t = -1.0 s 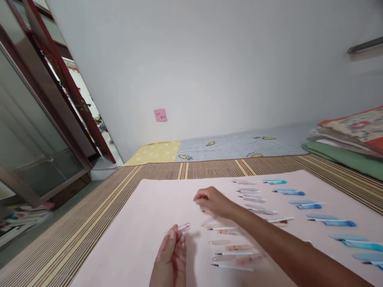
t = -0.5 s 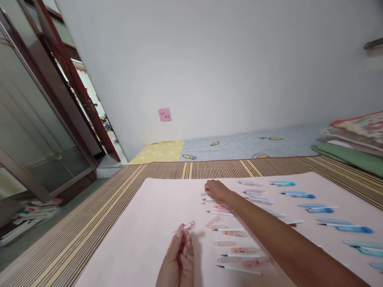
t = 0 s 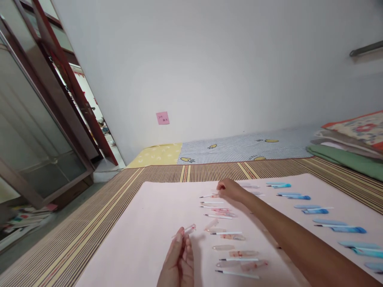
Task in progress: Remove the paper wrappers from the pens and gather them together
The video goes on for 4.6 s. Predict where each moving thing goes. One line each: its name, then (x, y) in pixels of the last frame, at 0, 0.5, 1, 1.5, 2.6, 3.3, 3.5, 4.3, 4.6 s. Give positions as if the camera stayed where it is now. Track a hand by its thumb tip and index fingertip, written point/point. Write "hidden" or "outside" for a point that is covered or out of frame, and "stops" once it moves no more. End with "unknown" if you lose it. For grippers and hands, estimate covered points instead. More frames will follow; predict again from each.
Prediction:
pink patterned pen barrel: (187, 230) (185, 231) (189, 234) (190, 239) (194, 249) (184, 247) (189, 247) (195, 261) (200, 262)
white pen refill: hidden hidden (220, 192) hidden (210, 192) (202, 190) (207, 203) (223, 222) (255, 234)
left hand: (183, 237)/(180, 230) (184, 238)/(179, 230) (184, 237)/(183, 234) (187, 238)/(186, 233) (188, 241)/(187, 237) (188, 242)/(187, 240) (201, 236)/(198, 236) (198, 234)/(200, 237) (204, 233)/(207, 234)
right hand: (215, 191)/(216, 189) (212, 197)/(214, 196) (215, 187)/(216, 185) (212, 190)/(212, 187) (213, 195)/(212, 191) (205, 195)/(206, 191) (216, 211)/(215, 210) (238, 231)/(233, 233) (257, 235)/(250, 236)

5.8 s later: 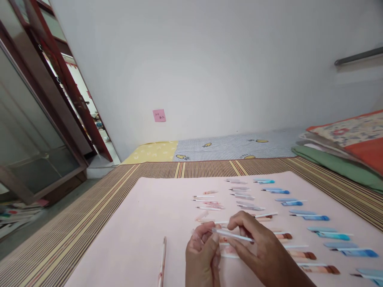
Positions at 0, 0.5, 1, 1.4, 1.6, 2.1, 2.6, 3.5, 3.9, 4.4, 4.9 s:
pink patterned pen barrel: hidden hidden hidden (204, 247) (206, 248) (209, 244) (241, 215) (236, 221) (229, 224) (231, 234) (228, 231)
white pen refill: (233, 235) (229, 231) (220, 226) (211, 219) (209, 219) (211, 219) (209, 220) (210, 225) hidden hidden hidden
translucent pen grip section: (206, 230) (203, 230) (200, 229) (198, 226) (197, 226) (200, 226) (197, 226) (202, 227) (203, 225) (208, 228) (209, 228)
left hand: (216, 231)/(210, 224) (212, 230)/(208, 226) (205, 227)/(202, 225) (200, 225)/(198, 223) (197, 225)/(198, 223) (200, 226)/(203, 221) (196, 227)/(195, 225) (199, 226)/(197, 228) (198, 226)/(194, 221) (204, 227)/(199, 220) (206, 226)/(199, 222)
right hand: (233, 235)/(231, 233) (236, 228)/(233, 217) (237, 219)/(236, 227) (229, 225)/(229, 232) (213, 253)/(216, 254) (217, 248)/(214, 250) (255, 217)/(254, 216) (251, 221)/(247, 221) (245, 219)/(246, 232) (240, 222)/(248, 241) (237, 225)/(240, 236)

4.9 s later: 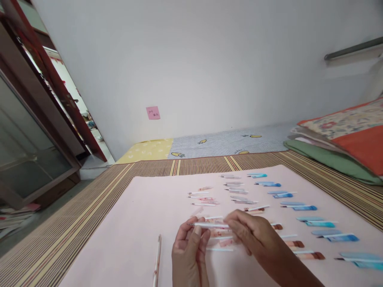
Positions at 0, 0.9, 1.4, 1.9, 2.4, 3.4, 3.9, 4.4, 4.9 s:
pink patterned pen barrel: (220, 226) (229, 224) (229, 227) (225, 232) (226, 259) (154, 277) hidden hidden hidden
left hand: (198, 223)/(192, 220) (198, 225)/(193, 223) (200, 224)/(194, 225) (203, 226)/(199, 220) (198, 225)/(197, 216) (153, 260)/(155, 254) (164, 227)/(164, 223) (165, 225)/(166, 220) (167, 226)/(168, 221)
right hand: (229, 220)/(232, 231) (226, 221)/(229, 225) (224, 228)/(223, 222) (225, 227)/(233, 247) (216, 245)/(228, 268) (165, 272)/(156, 264) (207, 212)/(201, 215) (199, 188)/(199, 183) (203, 190)/(202, 186)

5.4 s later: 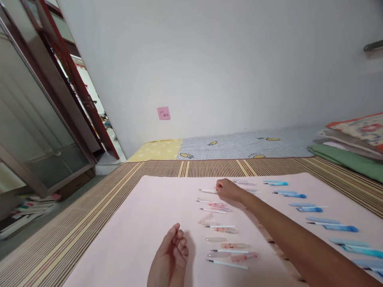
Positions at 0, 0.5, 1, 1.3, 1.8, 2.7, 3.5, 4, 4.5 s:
white pen refill: (209, 191) (188, 227) (186, 237) (187, 238) (203, 240) (194, 232) (194, 232) (213, 223) hidden
peach patterned pen barrel: hidden hidden hidden hidden (215, 200) (215, 210) (224, 214) hidden hidden
translucent pen grip section: hidden hidden hidden hidden hidden (198, 220) (201, 220) (198, 232) (208, 225)
left hand: (177, 230)/(178, 225) (180, 231)/(181, 227) (180, 229)/(178, 226) (181, 230)/(181, 226) (190, 232)/(192, 225) (195, 227)/(189, 220) (196, 231)/(191, 221) (195, 227)/(196, 223) (201, 232)/(202, 230)
right hand: (212, 191)/(213, 189) (203, 219)/(203, 222) (206, 198)/(207, 195) (206, 198)/(207, 195) (210, 201)/(212, 202) (203, 217)/(203, 214) (213, 220)/(213, 218) (236, 208)/(235, 210) unknown

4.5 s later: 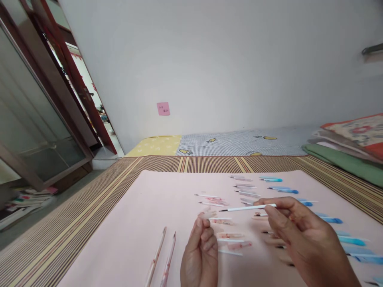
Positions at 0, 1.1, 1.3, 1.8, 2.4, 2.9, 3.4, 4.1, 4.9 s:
white pen refill: hidden (235, 219) (224, 215) (224, 216) (221, 223) hidden hidden hidden hidden
peach patterned pen barrel: hidden hidden (257, 209) (254, 213) (235, 223) (237, 231) (237, 233) (238, 237) (200, 254)
translucent pen grip section: (208, 215) (210, 222) (208, 219) (208, 219) (213, 222) (217, 225) (215, 221) (218, 226) (193, 238)
left hand: (200, 222)/(202, 220) (213, 222)/(212, 221) (208, 224)/(207, 221) (206, 223)/(207, 221) (212, 223)/(210, 222) (218, 223)/(214, 213) (215, 223)/(213, 221) (212, 221)/(217, 218) (160, 235)/(155, 229)

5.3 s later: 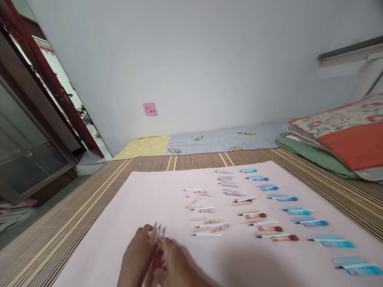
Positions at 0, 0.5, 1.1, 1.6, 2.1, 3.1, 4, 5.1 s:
peach patterned pen: (151, 239) hidden hidden hidden hidden hidden hidden (145, 252)
white pen refill: (194, 190) (194, 190) (191, 189) (191, 173) (202, 177) (208, 188) (191, 197) (196, 203)
left hand: (158, 230)/(156, 233) (162, 216)/(159, 217) (168, 214)/(167, 214) (170, 213)/(170, 213) (170, 212)/(171, 213) (171, 212)/(173, 213) (173, 212)/(174, 213) (175, 211)/(176, 208)
right hand: (162, 275)/(153, 246) (193, 185)/(194, 183) (196, 190)/(196, 187) (189, 179)/(189, 178) (199, 182)/(201, 183) (212, 193)/(211, 194) (197, 199)/(196, 203) (203, 206)/(200, 209)

